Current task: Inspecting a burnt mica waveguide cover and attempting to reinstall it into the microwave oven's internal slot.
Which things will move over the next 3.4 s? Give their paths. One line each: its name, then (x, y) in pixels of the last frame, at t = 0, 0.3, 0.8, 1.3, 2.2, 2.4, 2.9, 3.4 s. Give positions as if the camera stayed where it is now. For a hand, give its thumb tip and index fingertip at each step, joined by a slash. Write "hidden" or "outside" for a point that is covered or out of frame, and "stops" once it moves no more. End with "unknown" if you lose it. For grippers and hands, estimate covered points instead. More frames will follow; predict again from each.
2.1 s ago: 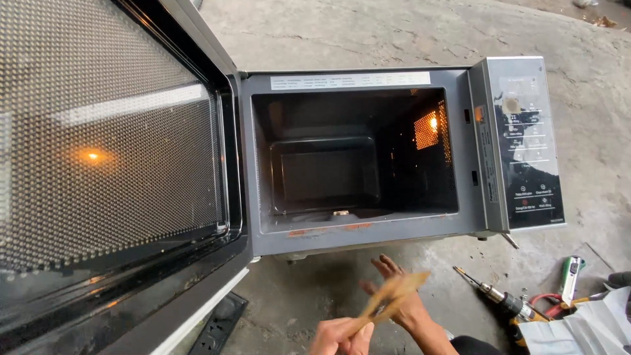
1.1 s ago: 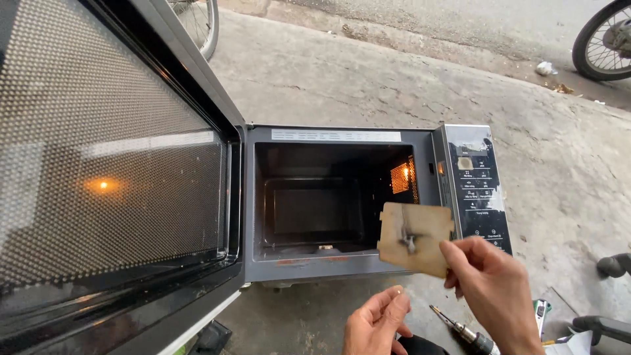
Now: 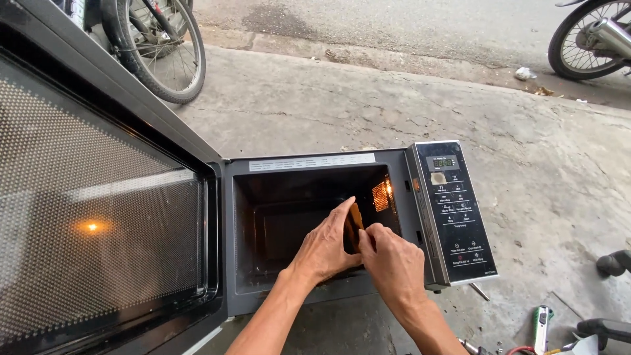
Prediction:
burnt mica waveguide cover: (354, 225) (346, 221) (356, 212) (365, 213) (365, 280) (363, 272) (331, 244) (312, 246)
left hand: (362, 255)/(351, 198) (357, 248)/(339, 195) (368, 238)/(347, 194) (376, 238)/(354, 193) (379, 343)/(348, 241) (357, 301)/(363, 267) (327, 244)/(328, 241) (305, 250)/(314, 241)
right hand: (366, 233)/(374, 245) (402, 268)/(399, 262) (348, 345)/(364, 313) (352, 346)/(362, 312) (405, 296)/(389, 297) (403, 286)/(389, 287) (402, 263)/(391, 263) outside

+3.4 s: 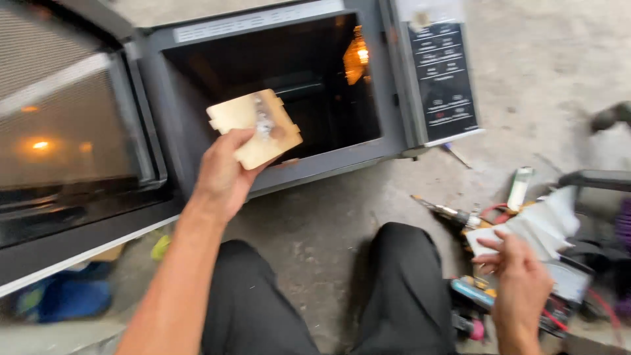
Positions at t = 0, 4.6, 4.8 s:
burnt mica waveguide cover: (255, 127) (263, 150) (268, 141)
left hand: (244, 132)/(260, 123) (255, 153)/(263, 134) (257, 147)/(275, 125)

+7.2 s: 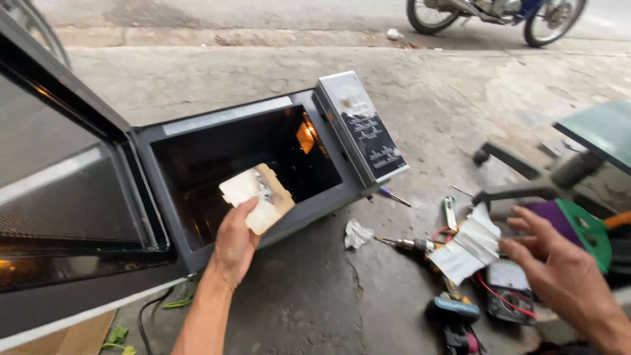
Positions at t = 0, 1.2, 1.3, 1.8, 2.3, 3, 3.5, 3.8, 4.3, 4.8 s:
burnt mica waveguide cover: (257, 197) (224, 222) (222, 221) (224, 224) (230, 231) (229, 220) (226, 219) (217, 222) (230, 255) (234, 279)
microwave oven: (266, 173) (288, 164) (291, 165) (293, 163) (289, 171) (288, 170) (284, 170) (285, 173) (286, 175) (279, 175)
left hand: (251, 204)/(266, 200) (216, 230)/(241, 219) (214, 229)/(242, 216) (220, 234)/(248, 249) (223, 242)/(246, 215) (219, 237)/(247, 204) (213, 235)/(231, 204) (209, 238)/(224, 201) (224, 268)/(225, 233) (226, 287)/(218, 261)
right hand: (506, 253)/(513, 216) (301, 238)/(297, 211) (298, 242)/(295, 215) (300, 234)/(289, 218) (298, 236)/(290, 224) (290, 234)/(284, 221) (289, 234)/(282, 219) (290, 234)/(283, 221) (292, 233)/(280, 220) (288, 233)/(279, 213)

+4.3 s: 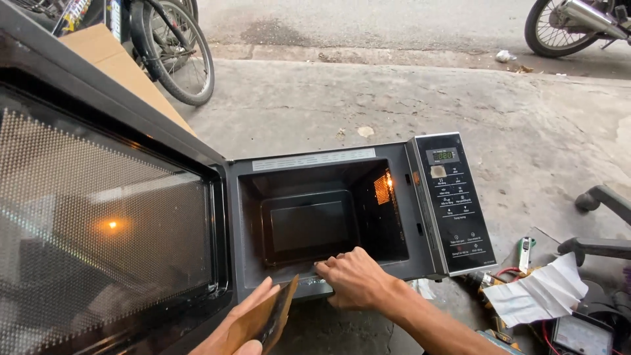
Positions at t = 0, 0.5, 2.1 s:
burnt mica waveguide cover: (268, 318) (273, 318) outside
left hand: (259, 340)/(269, 284) (265, 326)/(262, 293) outside

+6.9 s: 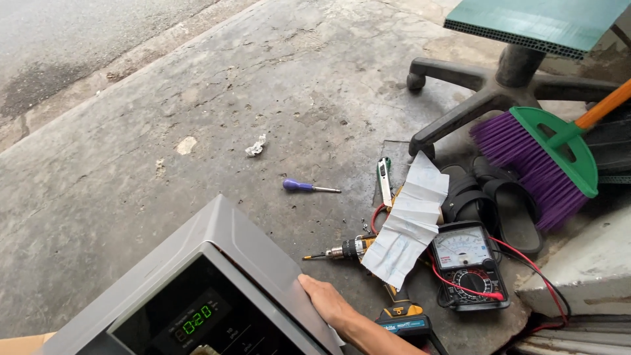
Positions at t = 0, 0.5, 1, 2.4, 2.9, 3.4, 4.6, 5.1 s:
microwave oven: (192, 301) (185, 294) outside outside outside outside outside outside
right hand: (304, 277)/(294, 287) (307, 281)/(302, 294) (286, 276)/(272, 265) outside/(253, 277) (210, 305)/(256, 241) (224, 304)/(240, 270) (219, 320)/(246, 275) (221, 324)/(248, 275)

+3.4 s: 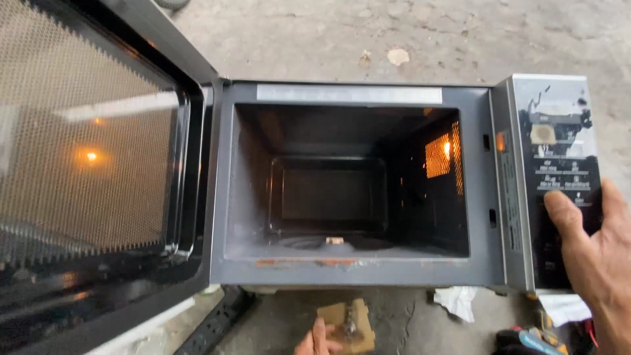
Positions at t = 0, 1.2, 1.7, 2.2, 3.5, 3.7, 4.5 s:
burnt mica waveguide cover: (346, 326) (359, 335) outside outside outside outside outside
microwave oven: (380, 184) (407, 189) stops
left hand: (316, 329)/(327, 335) (333, 338)/(319, 299) (349, 348)/(346, 340) outside/(374, 353) outside outside outside/(381, 343)
right hand: (558, 194)/(577, 178) (600, 203)/outside (626, 208)/outside outside outside outside outside

